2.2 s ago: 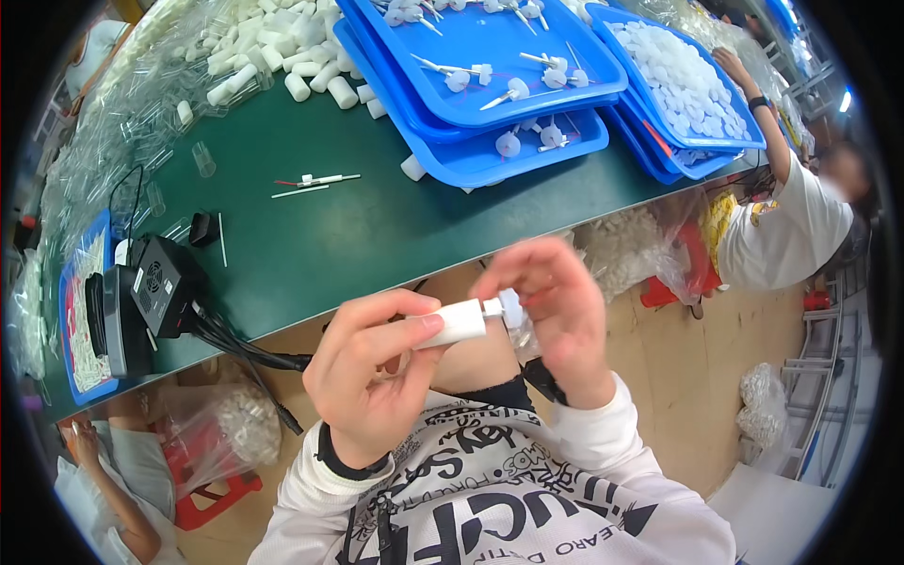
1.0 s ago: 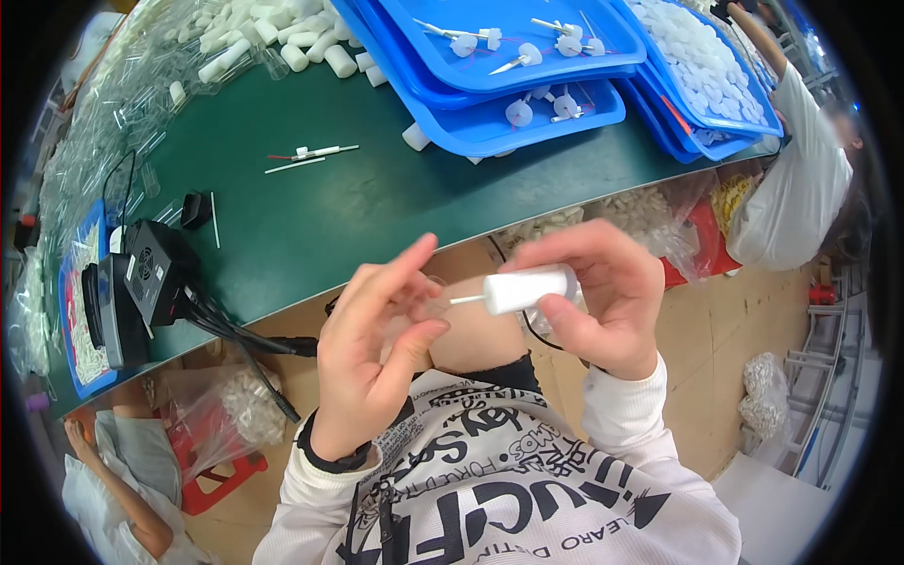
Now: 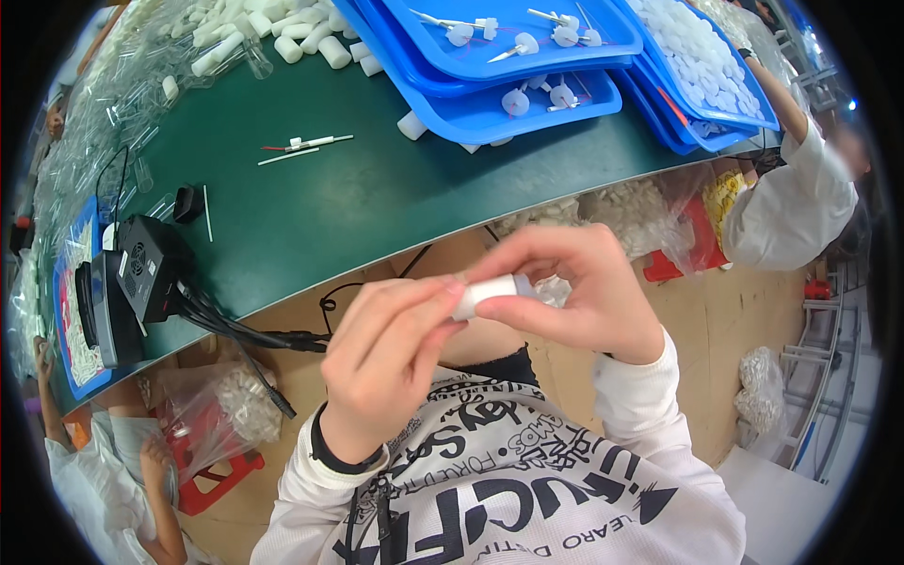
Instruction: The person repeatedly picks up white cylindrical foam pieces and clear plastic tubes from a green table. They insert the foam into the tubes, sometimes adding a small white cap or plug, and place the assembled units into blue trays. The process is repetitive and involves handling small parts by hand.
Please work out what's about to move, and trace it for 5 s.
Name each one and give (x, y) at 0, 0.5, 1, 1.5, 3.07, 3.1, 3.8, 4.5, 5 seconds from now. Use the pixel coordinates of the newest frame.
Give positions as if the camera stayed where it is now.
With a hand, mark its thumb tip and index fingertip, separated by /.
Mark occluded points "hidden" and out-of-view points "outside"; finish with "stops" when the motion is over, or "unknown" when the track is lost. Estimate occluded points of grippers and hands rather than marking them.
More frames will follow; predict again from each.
white foam cylinder: (483, 297) (448, 319) (451, 337) (431, 335) (429, 346) (430, 343) (447, 372) (447, 351) (451, 350)
white cap with stem and red wire: (524, 288) (478, 306) (473, 328) (466, 323) (456, 328) (458, 325) (481, 362) (478, 335) (475, 334)
clear plastic tube: (458, 304) (445, 321) (448, 338) (430, 336) (428, 347) (429, 345) (446, 373) (447, 352) (450, 351)
left hand: (453, 322)/(451, 291) (455, 333)/(449, 301) (456, 349)/(453, 317) (451, 349)/(444, 304) (446, 356)/(439, 322) (444, 354)/(438, 322) (463, 380)/(471, 362) (463, 359)/(465, 333) (464, 354)/(467, 333)
right hand: (494, 311)/(484, 277) (485, 327)/(485, 292) (485, 345)/(477, 314) (485, 333)/(478, 298) (470, 339)/(467, 320) (469, 334)/(467, 316) (488, 373)/(488, 353) (495, 352)/(496, 312) (472, 364)/(486, 336)

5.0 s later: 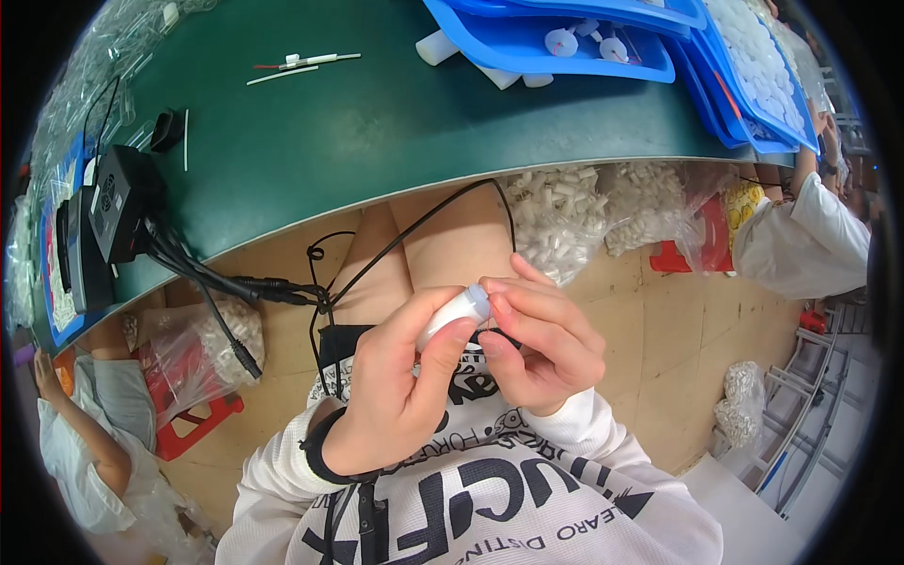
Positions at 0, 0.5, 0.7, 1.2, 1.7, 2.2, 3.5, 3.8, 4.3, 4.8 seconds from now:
white foam cylinder: (446, 318) (444, 315) (456, 316) (460, 316) (477, 331) (461, 319) hidden hidden hidden hidden
white cap with stem and red wire: (477, 302) (481, 301) (492, 302) (480, 308) (513, 325) (505, 310) hidden hidden hidden hidden
clear plastic tube: (445, 319) (443, 317) (454, 317) (458, 317) (474, 332) (458, 321) hidden hidden hidden hidden
white foam cylinder: hidden hidden hidden hidden hidden hidden hidden hidden outside (351, 187)
left hand: (461, 325)/(468, 300) (472, 329)/(470, 286) (469, 325)/(466, 279) (438, 324)/(466, 283) (446, 339)/(494, 311) (460, 331)/(485, 297) (145, 93)/(123, 108) outside outside (363, 290)/(178, 202)
right hand: (468, 337)/(491, 307) (506, 333)/(511, 266) (496, 357)/(504, 274) (469, 350)/(484, 294) (492, 346)/(512, 305) (492, 323)/(520, 290) (572, 191)/(588, 180) (595, 205)/(602, 195) (725, 3)/outside outside

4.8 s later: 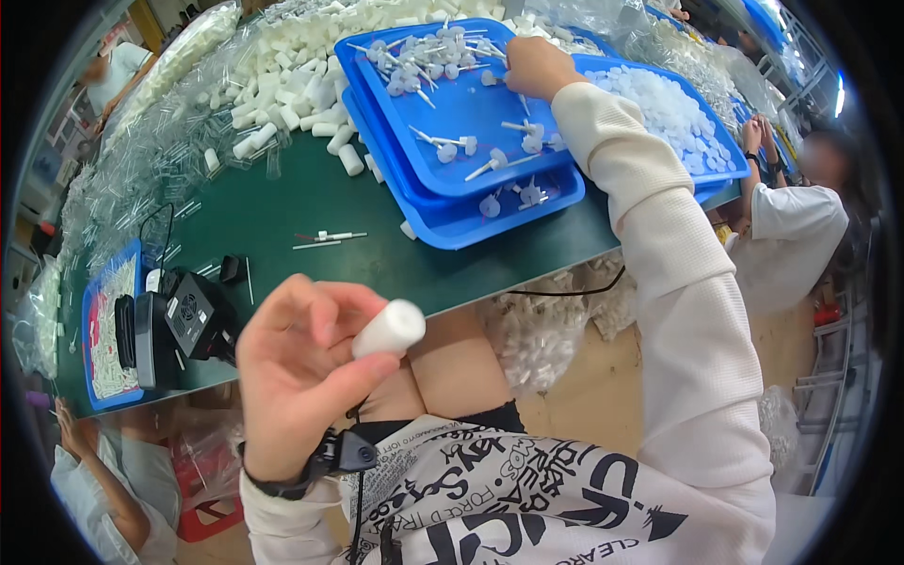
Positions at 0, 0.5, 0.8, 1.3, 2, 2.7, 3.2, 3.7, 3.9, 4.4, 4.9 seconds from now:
white foam cylinder: (388, 331) (457, 327) (469, 343) (449, 344) (467, 365) (490, 347) (474, 361) (471, 421) (458, 442) (441, 440) (454, 415)
white cap with stem and red wire: hidden (587, 258) (548, 296) (532, 307) (501, 359) (537, 342) (515, 351) (493, 420) (475, 441) (461, 436) (479, 411)
clear plastic tube: hidden hidden hidden hidden (410, 390) (459, 356) (460, 365) (465, 422) (455, 442) (440, 441) (453, 416)
left hand: (394, 362)/(327, 332) (437, 343)/(402, 340) (444, 350)/(415, 350) (440, 349)/(406, 345) (469, 379)/(424, 380) (464, 374)/(466, 336) (458, 374)/(464, 345) (458, 437)/(458, 414) (451, 458)/(459, 428) (446, 451)/(451, 423) (467, 428)/(465, 394)
right hand: (516, 74)/(513, 66) (569, 267)/(579, 204) (520, 313)/(537, 270) (515, 335)/(523, 290) (499, 379)/(500, 342) (507, 352)/(503, 335) (495, 360)/(492, 347) (493, 422)/(489, 407) (479, 453)/(476, 427) (471, 445)/(466, 424) (488, 430)/(483, 395)

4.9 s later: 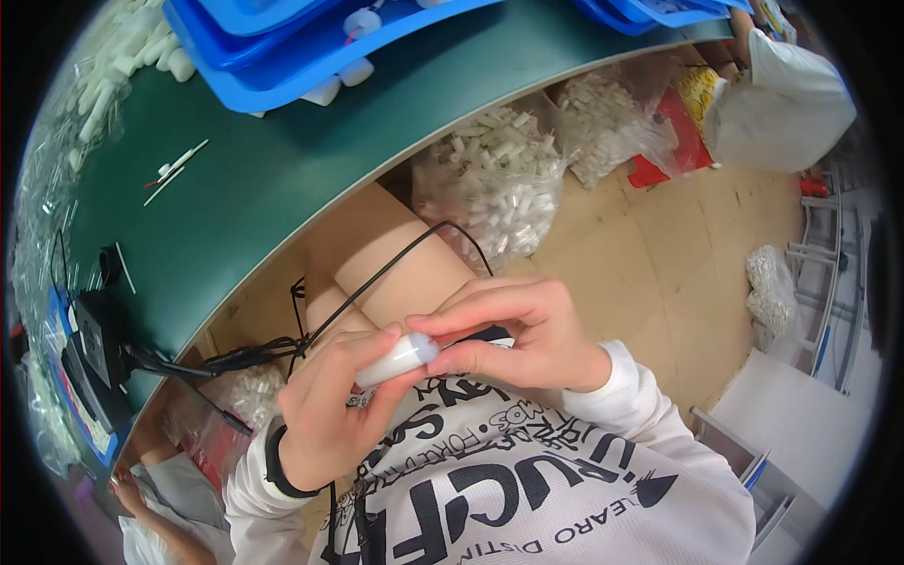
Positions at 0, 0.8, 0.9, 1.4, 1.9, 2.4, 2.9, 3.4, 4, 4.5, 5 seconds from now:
white foam cylinder: (388, 363) (374, 346) (366, 355) (342, 272) (356, 265) (362, 273) (348, 281) (338, 268) (339, 286) (334, 282) (346, 263)
white cap with stem and red wire: (424, 347) (413, 323) (406, 334) (332, 239) (349, 244) (353, 259) (342, 261) (326, 249) (333, 267) (326, 260) (331, 247)
clear plastic tube: (387, 364) (373, 347) (365, 356) (344, 276) (356, 267) (362, 274) (348, 283) (339, 270) (339, 289) (334, 284) (346, 265)
left hand: (417, 370)/(394, 329) (381, 364)/(393, 329) (382, 371)/(398, 334) (323, 265)/(364, 245) (334, 271)/(371, 255) (338, 273)/(370, 243) (327, 277)/(366, 271) (311, 271)/(362, 261) (313, 276)/(352, 266) (309, 274)/(356, 282) (320, 265)/(369, 263)
right hand: (444, 371)/(422, 324) (401, 332)/(387, 298) (417, 349)/(392, 321) (422, 237)/(419, 242) (359, 276)/(341, 285) (356, 287)/(356, 282) (351, 284)/(330, 317) (344, 279)/(338, 308) (339, 294)/(323, 319) (340, 278)/(333, 336) (349, 263)/(356, 311)

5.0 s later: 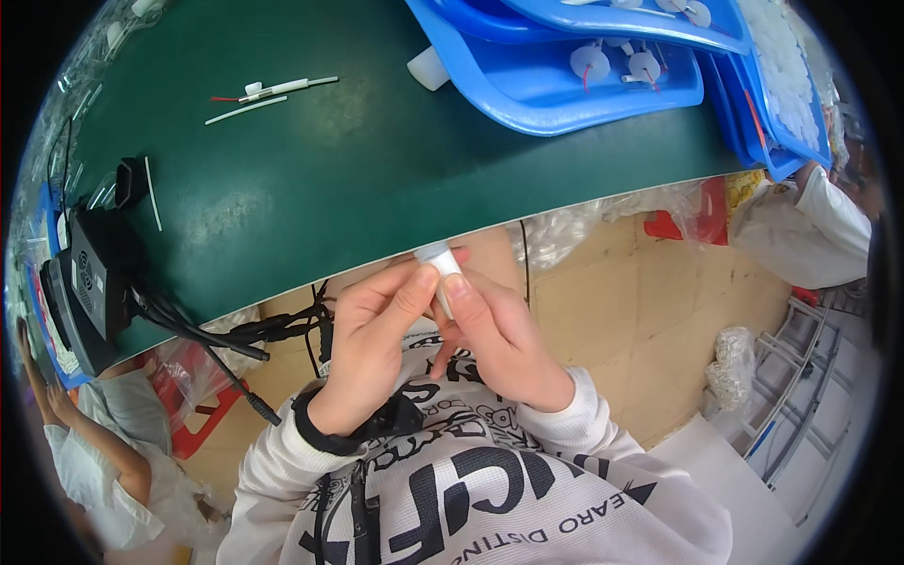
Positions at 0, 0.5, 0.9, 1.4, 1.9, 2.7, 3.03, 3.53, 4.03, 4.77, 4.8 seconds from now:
white foam cylinder: (445, 273) (440, 273) (432, 300) (457, 384) (455, 415) (455, 328) (559, 202) hidden hidden hidden hidden
white cap with stem and red wire: (432, 250) (435, 250) (430, 272) (484, 377) (513, 410) (501, 317) (577, 201) hidden hidden hidden hidden
clear plastic tube: (445, 275) (440, 276) (432, 303) (455, 385) (452, 416) (453, 329) (557, 202) hidden hidden hidden hidden
left hand: (421, 269)/(462, 276) (414, 256)/(455, 255) (442, 314)/(447, 274) (462, 383)/(448, 373) (457, 427)/(392, 418) (452, 344)/(415, 345) (476, 396)/(437, 274) (175, 340)/(145, 216) outside outside outside
right hand: (459, 281)/(436, 320) (449, 275)/(421, 321) (460, 306)/(440, 294) (484, 397)/(472, 339) (487, 433)/(513, 385) (489, 346)/(501, 293) (566, 212)/(581, 196) (585, 185)/(594, 178) (585, 248)/(586, 245) (813, 100)/(802, 83) (810, 60)/(795, 44)

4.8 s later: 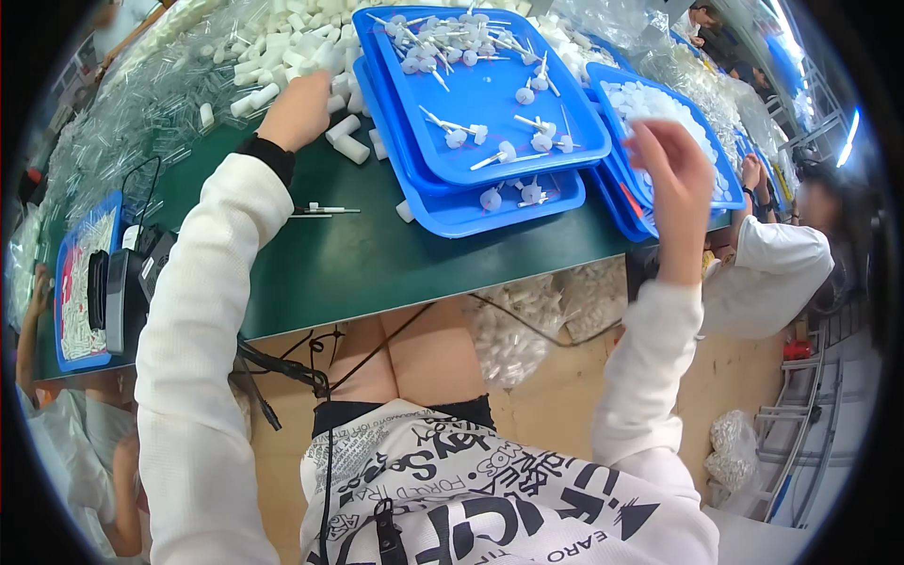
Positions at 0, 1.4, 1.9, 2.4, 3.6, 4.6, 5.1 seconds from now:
white foam cylinder: hidden (413, 347) (404, 342) (429, 375) (435, 363) (428, 351) (434, 361)
white cap with stem and red wire: hidden (512, 361) (493, 359) (483, 367) (465, 361) stops
clear plastic tube: hidden (360, 370) (371, 375) (381, 379) (374, 381) (404, 363) (420, 366)
left hand: (326, 105)/(322, 91) (405, 365)/(359, 358) (399, 354)/(358, 367) (419, 388)/(372, 391) (420, 379)/(383, 372) (418, 374)/(404, 346) (419, 377)/(409, 355)
right hand: (639, 130)/(633, 125) (505, 365)/(488, 345) (496, 369)/(496, 340) (479, 370)/(483, 351) (462, 386)/(490, 302) (443, 363)/(437, 340) (446, 371)/(437, 343)

